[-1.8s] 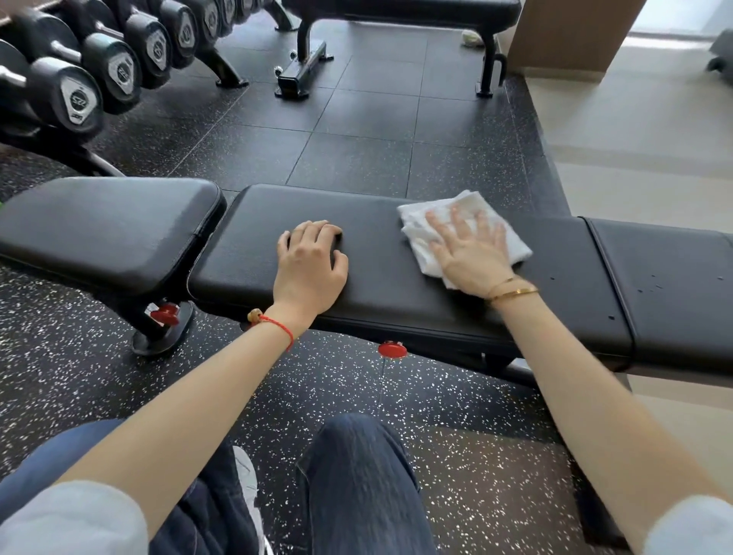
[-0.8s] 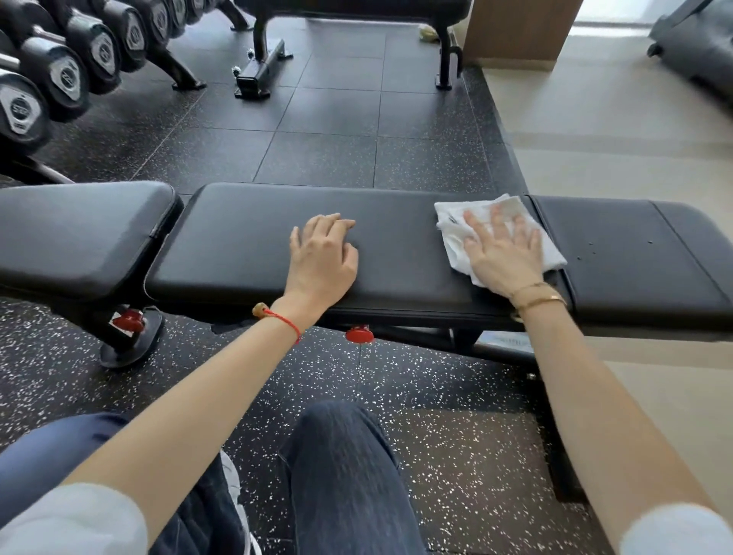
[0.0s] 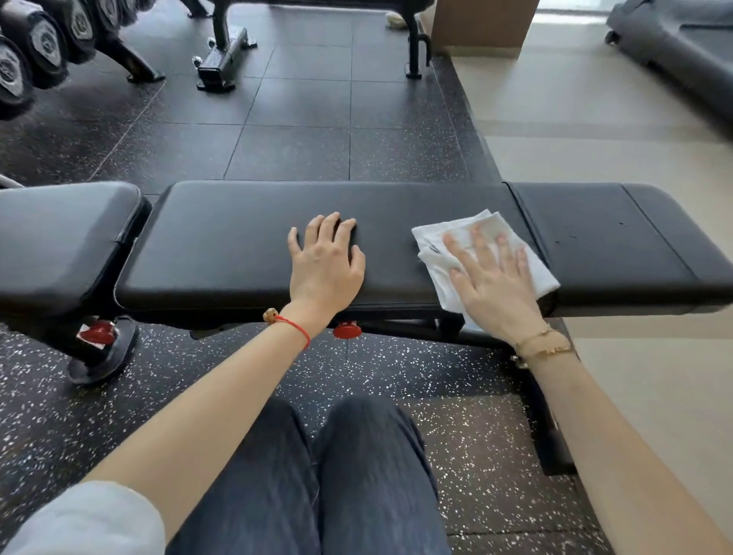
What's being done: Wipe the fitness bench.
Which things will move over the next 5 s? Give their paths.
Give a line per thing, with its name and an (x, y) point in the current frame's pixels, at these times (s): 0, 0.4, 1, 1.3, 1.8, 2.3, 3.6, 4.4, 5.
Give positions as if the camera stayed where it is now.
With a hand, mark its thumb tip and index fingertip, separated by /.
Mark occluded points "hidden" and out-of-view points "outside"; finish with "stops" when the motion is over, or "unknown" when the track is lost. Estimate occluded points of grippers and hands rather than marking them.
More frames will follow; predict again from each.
white folded cleaning cloth: (482, 261) (469, 224) (514, 251) (534, 235) (539, 209) (571, 208) (577, 212) (660, 269) (669, 227)
left hand: (354, 247)/(349, 221) (353, 250)/(348, 226) (370, 245)/(370, 225) (470, 238)/(460, 212) (481, 240)/(471, 217) (480, 239)/(470, 215) (513, 235)/(499, 214) stops
right hand: (456, 265)/(451, 234) (440, 224)/(440, 199) (497, 251)/(488, 222) (518, 238)/(505, 211) (519, 214)/(508, 190) (553, 209)/(541, 187) (561, 222)/(549, 193) (647, 276)/(630, 244) (649, 224)/(639, 200)

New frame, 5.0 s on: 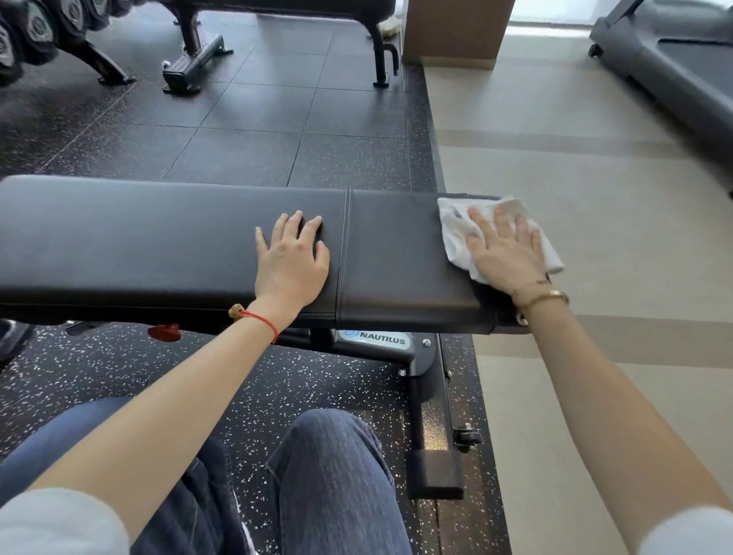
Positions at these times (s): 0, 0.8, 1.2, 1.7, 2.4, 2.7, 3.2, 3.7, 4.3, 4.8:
white folded cleaning cloth: (497, 238) (385, 221) (443, 206) (390, 208) (322, 237) (415, 246) (483, 256) (488, 249) (475, 229) (421, 254)
left hand: (318, 242)/(316, 216) (318, 241)/(314, 217) (319, 242)/(315, 217) (270, 238)/(264, 208) (246, 239)/(246, 216) (245, 242)/(245, 216) (324, 246)/(325, 221) stops
right hand: (473, 234)/(473, 209) (361, 224)/(353, 197) (417, 200)/(416, 181) (370, 208)/(363, 185) (298, 250)/(290, 219) (398, 250)/(392, 220) (466, 260)/(464, 228) (467, 250)/(466, 221) (462, 231)/(453, 204) (413, 264)/(397, 235)

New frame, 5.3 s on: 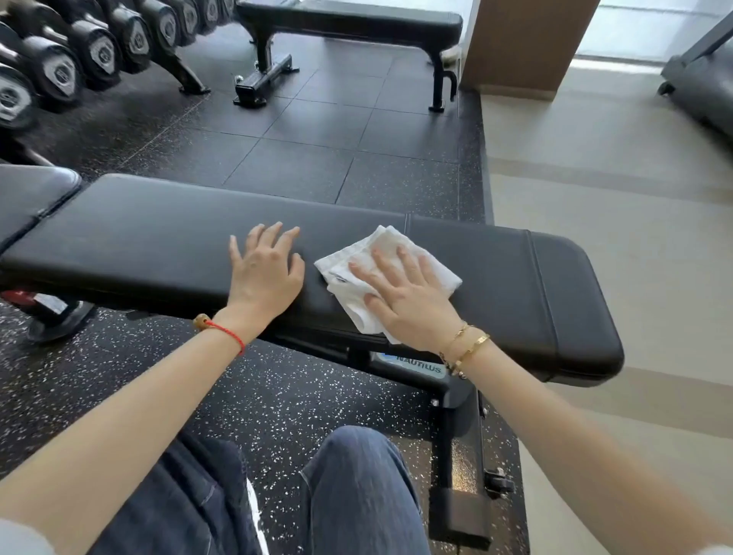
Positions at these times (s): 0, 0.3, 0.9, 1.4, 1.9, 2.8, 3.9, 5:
white folded cleaning cloth: (385, 280) (371, 230) (318, 239) (340, 230) (394, 242) (486, 303) (481, 272) (311, 233)
left hand: (293, 256)/(292, 227) (254, 253)/(250, 231) (246, 251)/(242, 230) (246, 252)/(243, 229) (259, 256)/(254, 233) (397, 269)/(395, 245) (401, 272)/(397, 249) (212, 243)/(213, 224)
right hand: (369, 289)/(354, 257) (349, 234)/(344, 209) (299, 248)/(290, 220) (318, 238)/(312, 212) (377, 250)/(372, 221) (474, 308)/(466, 270) (463, 276)/(457, 244) (291, 244)/(283, 217)

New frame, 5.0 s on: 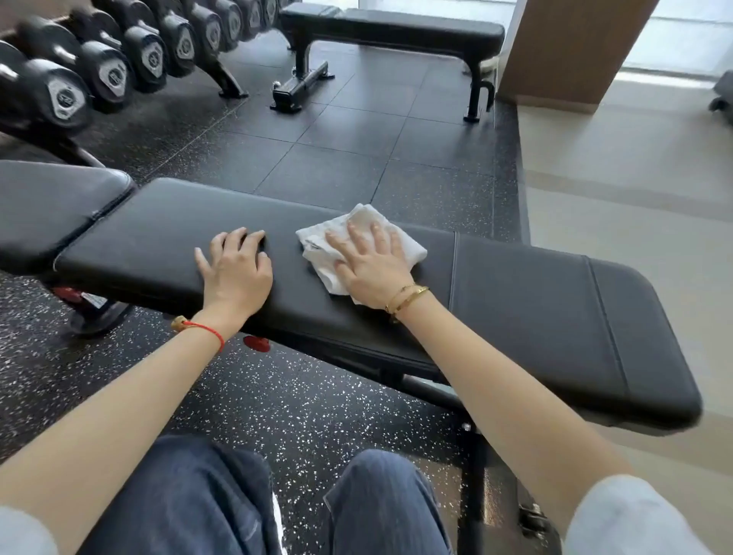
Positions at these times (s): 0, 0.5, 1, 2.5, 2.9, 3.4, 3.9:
white folded cleaning cloth: (359, 249) (326, 225) (319, 238) (464, 252) (507, 317) (607, 351) (569, 297)
left hand: (260, 255)/(261, 235) (256, 256)/(259, 234) (256, 257)/(256, 234) (382, 281)/(376, 247) (388, 281)/(390, 260) (456, 294)/(454, 273) (455, 297)/(455, 274)
right hand: (339, 260)/(331, 231) (305, 231)/(298, 206) (303, 247)/(293, 218) (447, 253)/(444, 230) (495, 323)/(487, 284) (589, 352)/(586, 312) (546, 296)/(542, 265)

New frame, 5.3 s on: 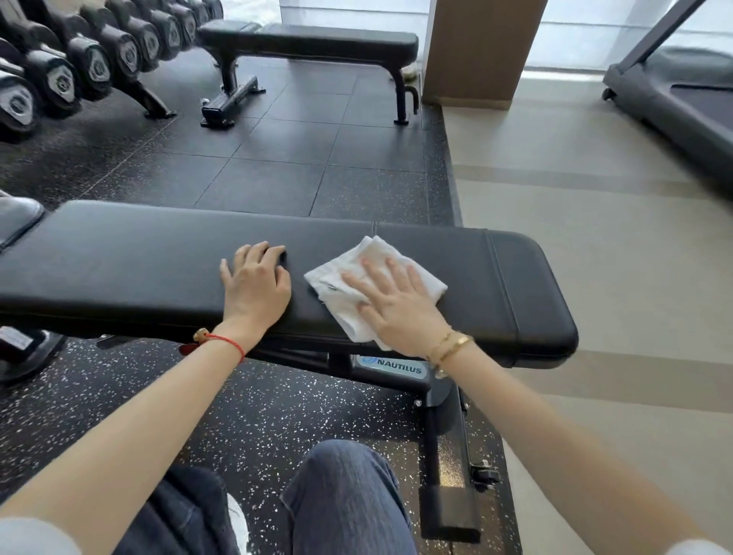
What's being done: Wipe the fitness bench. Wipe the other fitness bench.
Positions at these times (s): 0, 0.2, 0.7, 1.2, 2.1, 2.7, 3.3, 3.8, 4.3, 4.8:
white folded cleaning cloth: (373, 288) (436, 266) (358, 278) (373, 266) (514, 276) (500, 254) (451, 256) (361, 255) (360, 280) (362, 285)
left hand: (278, 269)/(280, 249) (280, 269)/(281, 250) (279, 268)/(279, 249) (279, 269)/(279, 248) (375, 274)/(375, 254) (377, 275)/(376, 254) (319, 268)/(321, 245) (279, 268)/(283, 251) (283, 264)/(286, 253) (290, 256)/(297, 247)
right hand: (362, 301)/(347, 270) (424, 271)/(415, 243) (348, 287)/(333, 258) (356, 275)/(347, 247) (502, 279)/(497, 250) (482, 254)/(478, 231) (435, 259)/(429, 234) (342, 265)/(334, 238) (386, 266)/(407, 242) (376, 267)/(385, 266)

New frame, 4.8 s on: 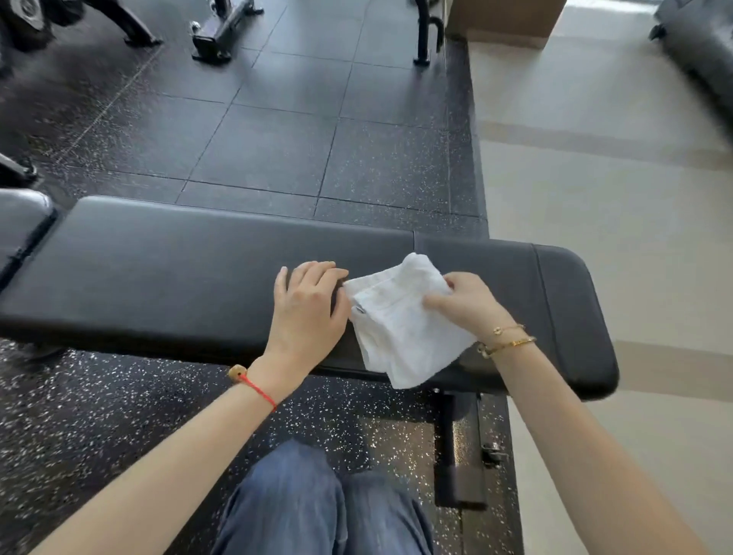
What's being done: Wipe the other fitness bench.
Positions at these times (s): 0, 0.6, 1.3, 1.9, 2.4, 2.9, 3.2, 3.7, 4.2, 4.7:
white folded cleaning cloth: (410, 319) (724, 169) hidden outside outside outside outside outside outside outside
left hand: (339, 290)/(343, 276) outside unknown
right hand: (426, 301)/(436, 301) outside/(732, 133) unknown

